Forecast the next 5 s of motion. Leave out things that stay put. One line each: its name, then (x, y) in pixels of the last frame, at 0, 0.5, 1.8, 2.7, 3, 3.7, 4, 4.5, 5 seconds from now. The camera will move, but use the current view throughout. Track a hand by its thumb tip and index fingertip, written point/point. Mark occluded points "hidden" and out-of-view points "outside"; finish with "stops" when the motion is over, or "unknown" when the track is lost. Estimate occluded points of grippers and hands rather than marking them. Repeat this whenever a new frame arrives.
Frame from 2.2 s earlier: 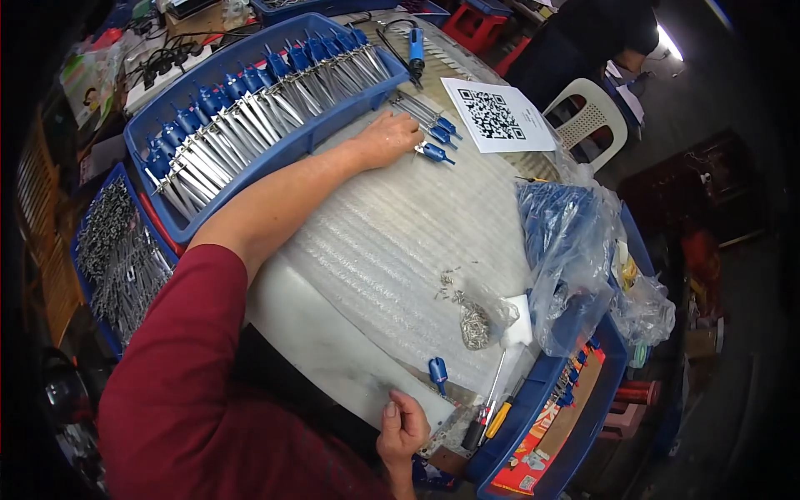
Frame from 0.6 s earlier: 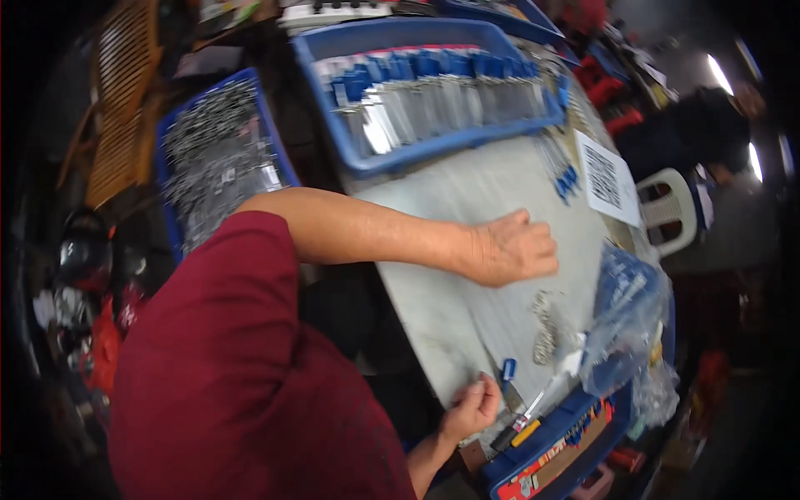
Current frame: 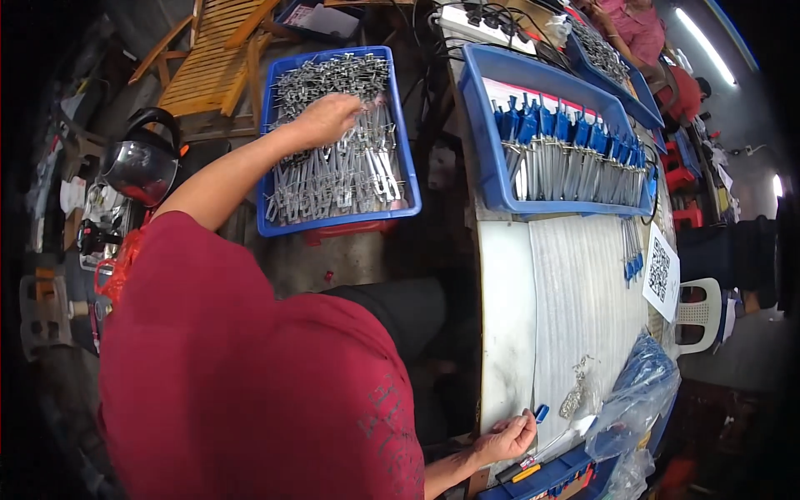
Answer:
metal compass legs with cross screw: hidden hidden (468, 254) (517, 378) (511, 379) (504, 384) (501, 386) stops
left hand: (352, 119)/(351, 114) (365, 129)/(366, 122) (475, 221)/(481, 225) (535, 355)/(539, 354) (524, 371)/(517, 376) (508, 381)/(512, 377) stops
right hand: (526, 418)/(527, 412) (526, 419)/(528, 414) (502, 385)/(512, 375) (510, 392)/(501, 370) (504, 388)/(495, 369) (511, 390)/(514, 379) (510, 392)/(512, 384) stops

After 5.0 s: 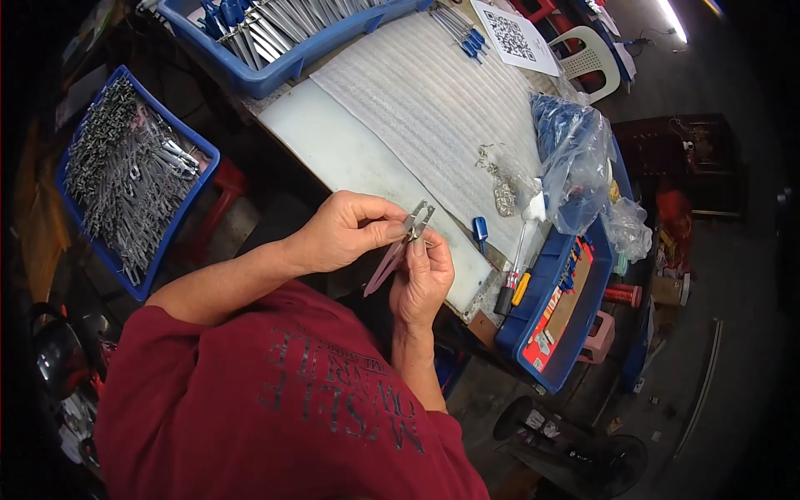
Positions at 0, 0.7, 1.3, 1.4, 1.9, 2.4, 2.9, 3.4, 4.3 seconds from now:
left hand: (399, 231)/(411, 225) (408, 233)/(403, 239) (406, 233)/(404, 236) (405, 234)/(403, 236) (400, 230)/(398, 233) stops
right hand: (417, 238)/(416, 227) (409, 243)/(389, 232) (413, 240)/(402, 235) stops

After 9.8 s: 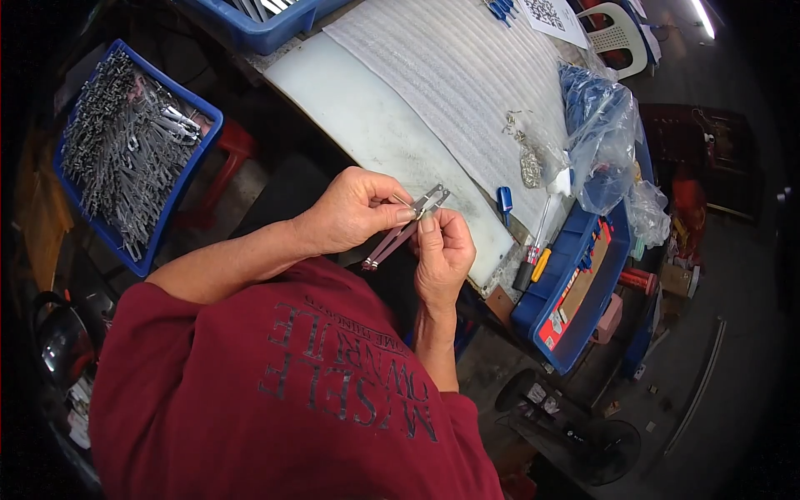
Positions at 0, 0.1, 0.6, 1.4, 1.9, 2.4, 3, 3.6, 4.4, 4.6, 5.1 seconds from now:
metal compass legs with cross screw: (408, 225) (408, 225) (410, 224) (405, 234) (403, 239) (404, 239) (418, 212) stops
left hand: (407, 216)/(415, 213) (407, 215)/(415, 213) (408, 214)/(414, 213) (405, 225)/(410, 223) (409, 230)/(412, 229) (414, 225)/(415, 232) (414, 227)/(415, 207) (404, 221)/(411, 199) (403, 224)/(405, 204) stops
right hand: (425, 215)/(422, 219) (425, 214)/(422, 219) (432, 214)/(424, 218) (445, 207)/(439, 211) (447, 206)/(442, 211) (454, 203)/(448, 212) (462, 199)/(455, 210) (444, 209)/(440, 207) (421, 216)/(422, 213) stops

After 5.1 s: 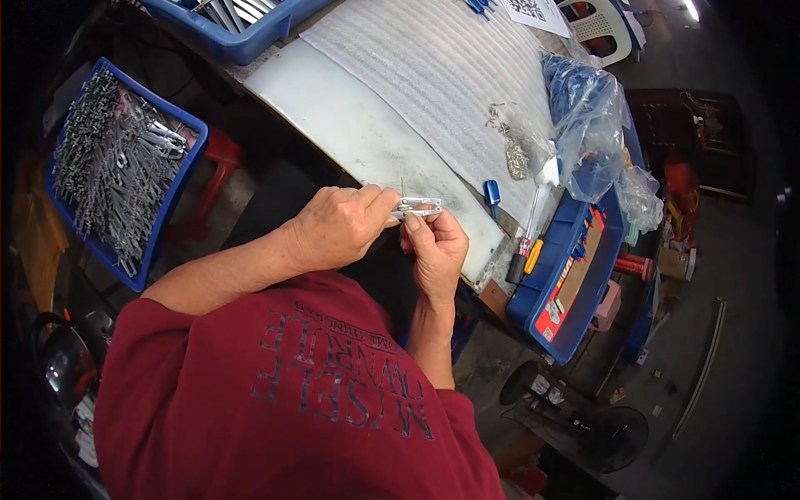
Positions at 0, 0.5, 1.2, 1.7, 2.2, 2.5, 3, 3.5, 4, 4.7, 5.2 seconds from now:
metal compass legs with cross screw: (401, 207) (402, 209) (396, 240) (386, 258) (406, 220) (410, 209) (425, 182) (423, 178) (429, 185) stops
left hand: (389, 221)/(391, 202) (388, 221)/(391, 204) (385, 253)/(391, 240) (378, 264)/(380, 281) (401, 233)/(398, 220) (399, 215)/(403, 201) (410, 189)/(414, 178) (410, 186)/(412, 175) (417, 192)/(415, 181) stops
right hand: (412, 216)/(410, 213) (416, 216)/(414, 215) (423, 252)/(432, 233) (408, 262)/(422, 263) (445, 209)/(438, 220) (445, 204)/(438, 216) (508, 182)/(501, 187) (564, 151)/(564, 150) (560, 160)/(555, 152) (560, 162)/(560, 160) (573, 148)/(574, 156)

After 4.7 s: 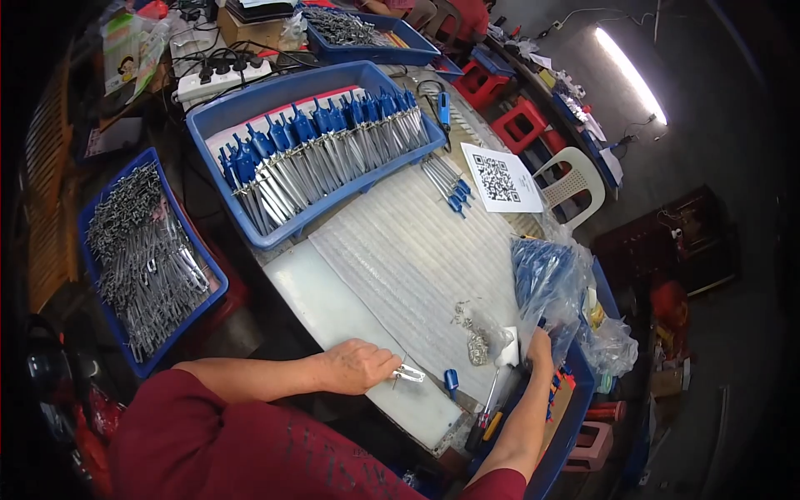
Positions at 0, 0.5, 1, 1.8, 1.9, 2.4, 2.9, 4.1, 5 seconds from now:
metal compass legs with cross screw: (399, 371) (399, 370) (400, 371) (403, 372) (402, 370) (392, 374) (379, 395) (372, 413) (361, 423)
blue plastic compass head cap: hidden hidden hidden (550, 331) (552, 330) (493, 383) (425, 412) (394, 423) (381, 432)
left hand: (389, 375)/(386, 367) (387, 374)/(385, 366) (389, 374)/(385, 367) (393, 377)/(388, 369) (393, 378)/(389, 369) (378, 378)/(380, 371) (365, 399)/(374, 389) (357, 416)/(368, 403) (350, 424)/(355, 414)
right hand: (529, 335)/(529, 332) (538, 321)/(541, 327) (540, 321)/(544, 324) (544, 327)/(550, 334) (546, 328)/(552, 334) (482, 386)/(495, 367) (414, 421)/(431, 403) (385, 431)/(397, 414) (374, 438)/(386, 422)

